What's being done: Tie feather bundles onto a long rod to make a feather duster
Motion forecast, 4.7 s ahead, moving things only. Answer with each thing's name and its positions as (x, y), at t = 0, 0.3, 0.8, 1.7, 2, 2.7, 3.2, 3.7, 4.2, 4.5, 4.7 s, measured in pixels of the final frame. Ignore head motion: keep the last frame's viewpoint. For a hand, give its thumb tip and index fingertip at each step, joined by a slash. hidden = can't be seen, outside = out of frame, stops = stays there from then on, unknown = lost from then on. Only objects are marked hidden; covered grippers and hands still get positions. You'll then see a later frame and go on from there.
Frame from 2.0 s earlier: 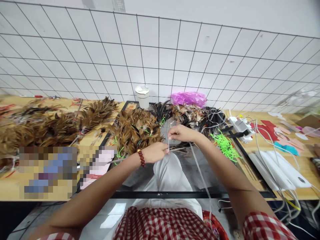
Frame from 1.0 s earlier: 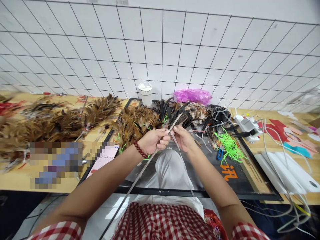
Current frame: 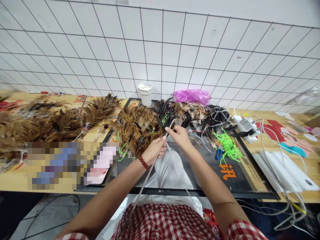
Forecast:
long thin rod tipped with black feathers: (150, 170) (148, 165) (138, 166) (142, 153) (144, 149) (144, 159) (144, 160) (143, 152) (146, 161) stops
white plastic string: (169, 148) (174, 153) (188, 158) (197, 160) (191, 163) (172, 148) (168, 156) (187, 159) (169, 149) (167, 144) (166, 144)
left hand: (167, 136)/(164, 144) (168, 132)/(165, 139) (160, 128)/(162, 132) (166, 152)/(165, 156) (165, 142)/(168, 140) (166, 131)/(165, 134) (160, 129)/(161, 132) (165, 134)/(163, 136) (165, 130)/(165, 130) stops
right hand: (166, 128)/(172, 135) (164, 138)/(164, 137) (177, 134)/(176, 139) (172, 135)/(173, 139) (170, 142)/(169, 147) (164, 136)/(165, 137) (170, 136)/(170, 137) (173, 133)/(174, 137) (160, 144)/(159, 141) (163, 141)/(163, 138) (162, 142)/(162, 137)

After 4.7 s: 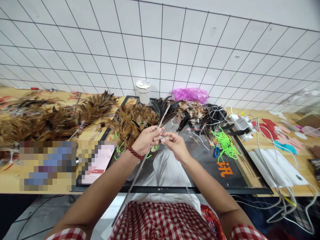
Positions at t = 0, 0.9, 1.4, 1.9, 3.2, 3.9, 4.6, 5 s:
long thin rod tipped with black feathers: (143, 160) (144, 160) (147, 163) (149, 160) (155, 165) (150, 162) (150, 165) (149, 165)
white plastic string: (166, 142) (165, 141) (175, 142) (169, 143) hidden (170, 142) (169, 144) (187, 162)
left hand: (165, 130)/(165, 130) (165, 128)/(162, 129) (167, 129)/(167, 130) (167, 128)/(166, 127) (174, 133)/(170, 135) (171, 132)/(168, 136) (166, 129)/(166, 130) (170, 133)/(166, 135)
right hand: (162, 140)/(162, 136) (161, 138)/(162, 141) (169, 130)/(168, 133) (167, 138)/(167, 133) unknown

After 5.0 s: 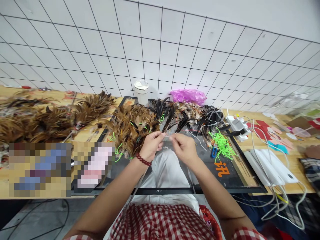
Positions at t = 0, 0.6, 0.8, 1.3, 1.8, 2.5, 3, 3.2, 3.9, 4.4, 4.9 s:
white plastic string: (186, 163) (184, 160) (181, 160) (183, 163) (184, 160) (185, 159) (167, 138) (165, 139) (166, 143) (183, 161) (184, 160)
left hand: (169, 134)/(165, 137) (168, 136)/(164, 138) (168, 136)/(164, 136) (171, 142)/(165, 133) (166, 142)/(162, 134) (165, 138)/(165, 140) (166, 139)/(165, 138) (166, 138)/(165, 137) (168, 140)/(164, 137) (165, 139)/(164, 140) (163, 138)/(161, 144)
right hand: (170, 140)/(167, 143) (167, 139)/(167, 140) (167, 141)/(168, 142) (170, 141)/(173, 143) (170, 138)/(175, 140) (173, 136)/(177, 140) (161, 143)/(163, 132) (167, 138)/(165, 141) (163, 140)/(166, 144) (169, 140)/(169, 144) (171, 138)/(171, 141)

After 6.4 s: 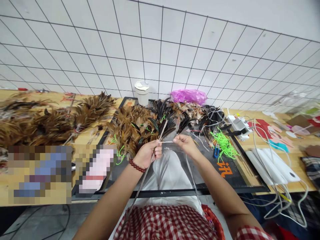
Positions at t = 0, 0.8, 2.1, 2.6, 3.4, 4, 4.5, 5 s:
long thin rod tipped with black feathers: (147, 170) (146, 163) (143, 168) (150, 172) (148, 174) (131, 184) (147, 176) (157, 177)
white plastic string: (188, 162) (169, 150) (170, 153) (171, 150) (170, 150) (191, 164) (194, 166) (187, 165)
black feather bundle: (183, 122) (186, 122) (170, 127) (183, 127) (167, 122) (183, 153) (177, 135) (181, 131)
left hand: (160, 141)/(160, 146) (158, 129)/(159, 133) (162, 139)/(158, 144) (167, 138)/(166, 142) (165, 135)/(162, 141) (173, 158)/(169, 162) (170, 150)/(170, 152) (172, 147)/(174, 152)
right hand: (172, 140)/(175, 143) (178, 133)/(183, 137) (197, 113)/(200, 117) (175, 134)/(181, 140) (167, 143)/(166, 143) (168, 148)/(168, 152) (178, 164)/(177, 164) (169, 142)/(174, 149)

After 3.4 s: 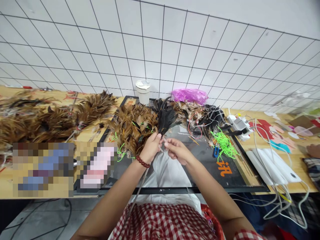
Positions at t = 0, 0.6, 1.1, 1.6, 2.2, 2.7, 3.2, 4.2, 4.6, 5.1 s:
long thin rod tipped with black feathers: (147, 171) (130, 180) (146, 173) (156, 174) (149, 171) (143, 180) (147, 177) (154, 140) (157, 131) (159, 130)
white plastic string: (169, 148) (190, 162) (193, 164) (186, 163) (185, 163) (189, 167) (181, 156) (169, 138) (167, 130) (170, 129)
black feather bundle: (166, 120) (182, 150) (176, 132) (181, 129) (169, 120) (178, 132) (187, 144) (151, 85) (154, 85) (157, 80)
black feather bundle with green tie: (161, 108) (161, 108) (161, 108) (161, 108) (161, 108) (161, 108) (161, 108) (161, 108) (163, 107) (171, 85)
left hand: (165, 133)/(162, 139) (173, 156)/(168, 159) (169, 148)/(170, 150) (172, 145)/(173, 150) (165, 140)/(166, 141) (174, 156)/(172, 164) (172, 153)/(171, 161) (151, 102)/(153, 103) (155, 101)/(157, 103) (161, 96)/(161, 103)
right hand: (166, 141)/(166, 142) (168, 146)/(168, 150) (177, 162)/(176, 163) (169, 139)/(173, 147) (172, 145)/(172, 150) (169, 147)/(169, 150) unknown

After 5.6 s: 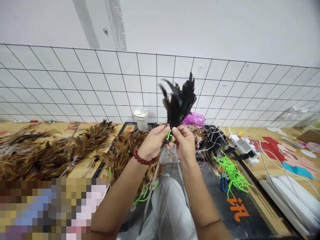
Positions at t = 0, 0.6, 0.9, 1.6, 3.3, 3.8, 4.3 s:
long thin rod tipped with black feathers: (157, 170) (156, 167) (156, 175) (155, 177) (106, 161) (128, 166) (140, 184)
white plastic string: (179, 171) (189, 184) (191, 190) (192, 192) (213, 189) (203, 189) (174, 181)
black feather bundle with green tie: (182, 105) (194, 102) (189, 107) (192, 115) (193, 153) (161, 107) (157, 117)
left hand: (174, 126)/(173, 131) (179, 124)/(178, 128) (183, 131)/(179, 134) (183, 140)/(178, 142) (171, 159)/(168, 157) (154, 125)/(155, 129) (155, 136)/(155, 140)
right hand: (173, 128)/(175, 131) (181, 124)/(184, 128) (178, 128)/(181, 131) (176, 125)/(175, 136) (190, 155)/(190, 157) (181, 158)/(179, 163) (169, 146)/(172, 145)

